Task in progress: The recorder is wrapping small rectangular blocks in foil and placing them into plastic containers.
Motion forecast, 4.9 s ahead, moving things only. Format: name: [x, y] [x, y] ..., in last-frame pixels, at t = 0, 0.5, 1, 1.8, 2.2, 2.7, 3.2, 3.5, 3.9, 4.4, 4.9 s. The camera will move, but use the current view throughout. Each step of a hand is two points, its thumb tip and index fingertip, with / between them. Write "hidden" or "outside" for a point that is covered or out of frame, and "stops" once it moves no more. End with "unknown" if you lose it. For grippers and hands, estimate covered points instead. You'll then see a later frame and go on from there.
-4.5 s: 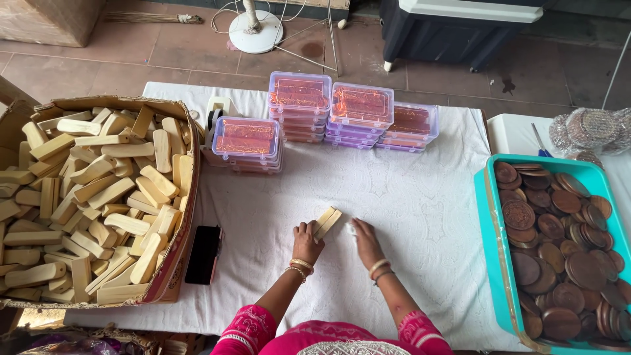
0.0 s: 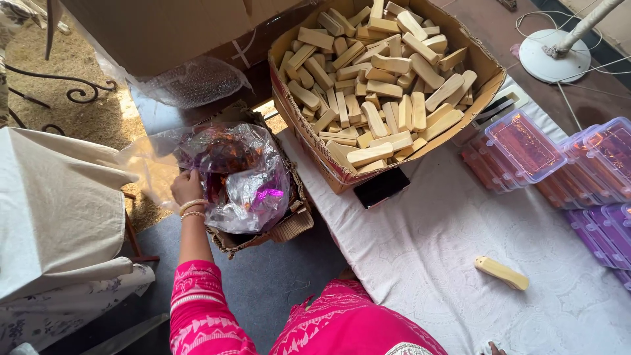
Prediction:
stack of pale wooden blocks: [502, 273] [502, 273] [502, 273] [502, 273] [502, 273] [481, 267] [527, 311] [455, 304] [456, 286] [453, 286] [462, 284]
purple and silver foil sheet: hidden hidden [246, 171] [455, 282] [437, 287] [436, 284] [446, 282] [458, 278] [466, 277] stops
clear plastic bag of foil sheets: [225, 176] [219, 177] [226, 174] [252, 168] stops
left hand: [202, 171]/[210, 180] [172, 169]/[175, 169] [250, 162]/[252, 164] [440, 264]/[433, 260] [417, 297]/[430, 298] [416, 296]/[430, 300] [434, 286]/[449, 290] [434, 281]/[472, 283] [437, 268]/[465, 257] [429, 278]/[451, 270] [434, 280]/[456, 268]

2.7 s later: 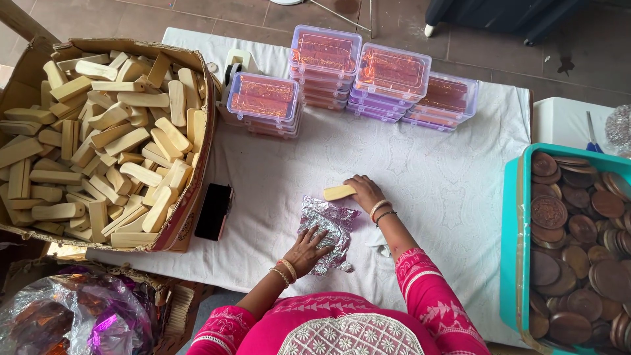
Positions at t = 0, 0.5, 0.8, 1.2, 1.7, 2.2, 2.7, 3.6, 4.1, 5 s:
stack of pale wooden blocks: [340, 192] [385, 197] [340, 243] [340, 219] [338, 223] [338, 218] [335, 217] hidden hidden hidden
purple and silver foil sheet: [328, 232] [334, 223] [338, 212] [337, 210] [338, 209] [338, 209] [338, 201] stops
left hand: [322, 255]/[334, 247] [328, 234]/[340, 225] [326, 229]/[348, 207] [315, 223]/[324, 197] [322, 231]/[329, 211] [325, 230]/[329, 207] [324, 236]/[322, 228] [323, 216]/[319, 212] [317, 212]/[316, 208] [329, 225]/[334, 214]
right hand: [352, 196]/[345, 183] [385, 210]/[389, 197] [349, 255]/[342, 238] [347, 229]/[349, 217] [342, 228]/[341, 211] [345, 229]/[343, 210] [344, 230]/[344, 210] [344, 221]/[347, 213] [343, 221]/[337, 214] [342, 235]/[339, 219]

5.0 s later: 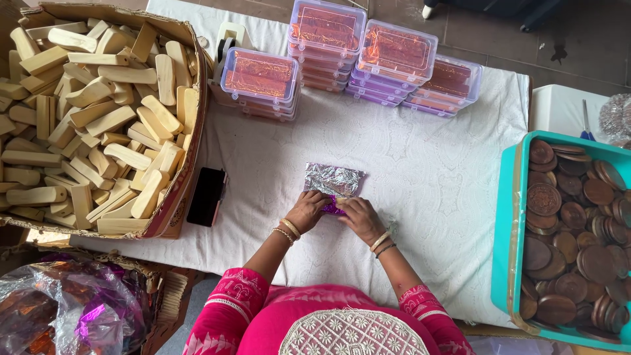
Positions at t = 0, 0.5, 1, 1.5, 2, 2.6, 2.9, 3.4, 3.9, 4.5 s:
purple and silver foil sheet: [332, 187] [332, 184] [334, 180] [335, 181] [330, 182] [332, 179] stops
left hand: [326, 211]/[331, 199] [324, 200]/[327, 188] [327, 189]/[325, 185] [328, 188]/[324, 182] [324, 204]/[321, 185] [322, 189]/[320, 175] [320, 181]/[318, 172] [320, 177]/[316, 158] [319, 177]/[317, 170] [318, 184]/[319, 164]
right hand: [339, 221]/[337, 205] [340, 210]/[337, 193] [342, 202]/[338, 186] [343, 202]/[339, 185] [342, 202]/[337, 185] [343, 194]/[342, 177] [342, 186]/[339, 170] [341, 180]/[337, 158] [340, 180]/[336, 167] [342, 186]/[339, 162]

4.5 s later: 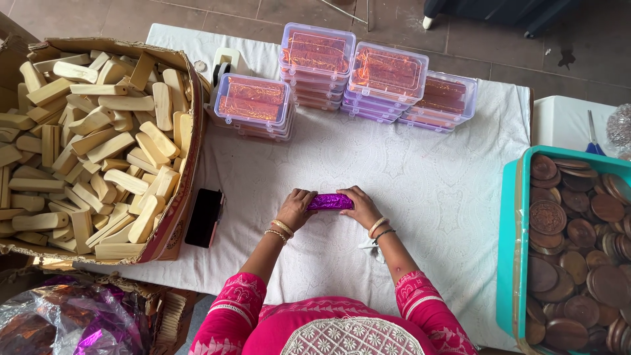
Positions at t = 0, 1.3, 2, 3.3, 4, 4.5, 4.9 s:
purple and silver foil sheet: [330, 202] [342, 164] [342, 172] stops
small white wiping cloth: [372, 248] [372, 248] hidden [353, 266] [283, 296] [315, 266] [356, 267]
pale wooden block: hidden hidden hidden [170, 233] [290, 267] [316, 268] [309, 232]
left hand: [315, 213]/[317, 193] [324, 179]/[327, 146] [258, 271]/[258, 256] [143, 241]/[143, 227] [280, 262]/[286, 248] [302, 266]/[305, 258] [294, 230]/[296, 222]
right hand: [339, 215]/[336, 191] [354, 183]/[363, 151] [371, 257]/[374, 242] [360, 245]/[361, 237] [292, 287]/[289, 274] [317, 250]/[318, 250] [357, 262]/[377, 239]

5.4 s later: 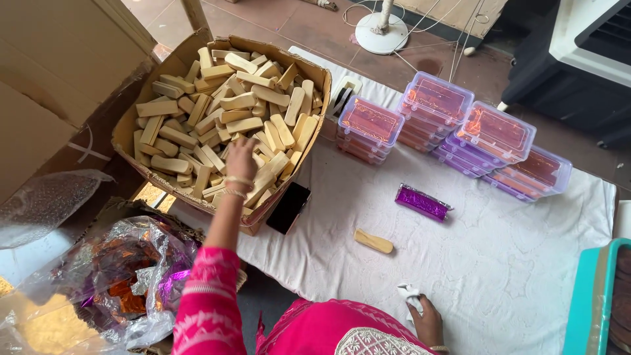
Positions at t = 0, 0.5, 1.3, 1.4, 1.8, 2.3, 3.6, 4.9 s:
small white wiping cloth: [410, 298] [429, 297] [388, 275] [396, 282] [438, 282] [429, 270] [391, 260] [403, 236]
pale wooden block: hidden [245, 143] [372, 274] [374, 276] [378, 236] stops
left hand: [244, 159]/[259, 143] [248, 159]/[238, 150] [369, 265]/[372, 257] [366, 264]/[369, 266] [362, 228]/[364, 227] [363, 241]/[371, 227] [362, 251]/[363, 231] [368, 255]/[369, 237]
right hand: [409, 304]/[415, 296] [426, 306]/[438, 294] [374, 281]/[383, 267] [376, 293]/[389, 283] [419, 283]/[431, 283] [418, 265]/[423, 267] [378, 256]/[387, 241] [381, 256]/[392, 235]

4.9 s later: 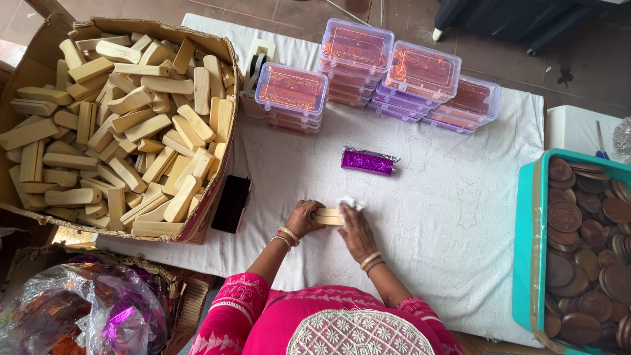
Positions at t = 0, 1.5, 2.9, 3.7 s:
small white wiping cloth: [350, 204] [358, 250] [252, 166] [252, 166]
pale wooden block: [329, 220] [352, 210] stops
pale wooden block: [329, 212] [353, 203] stops
left hand: [325, 227]/[323, 209] [345, 246]/[347, 220] [354, 213]/[357, 211] [391, 246]/[394, 245]
right hand: [337, 227]/[342, 203] [363, 251]/[362, 244] outside outside

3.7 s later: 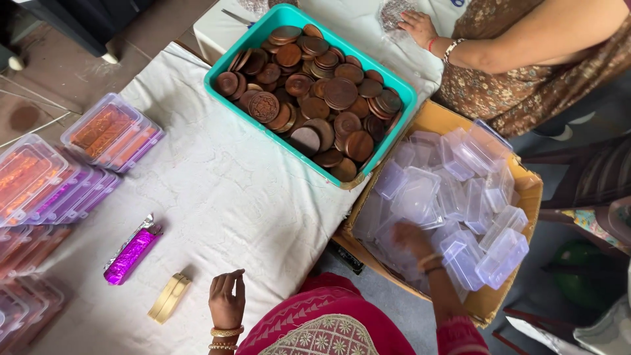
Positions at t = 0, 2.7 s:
left hand: [239, 276]/[241, 271] outside
right hand: [400, 230]/[394, 233] [233, 216]/[231, 207]

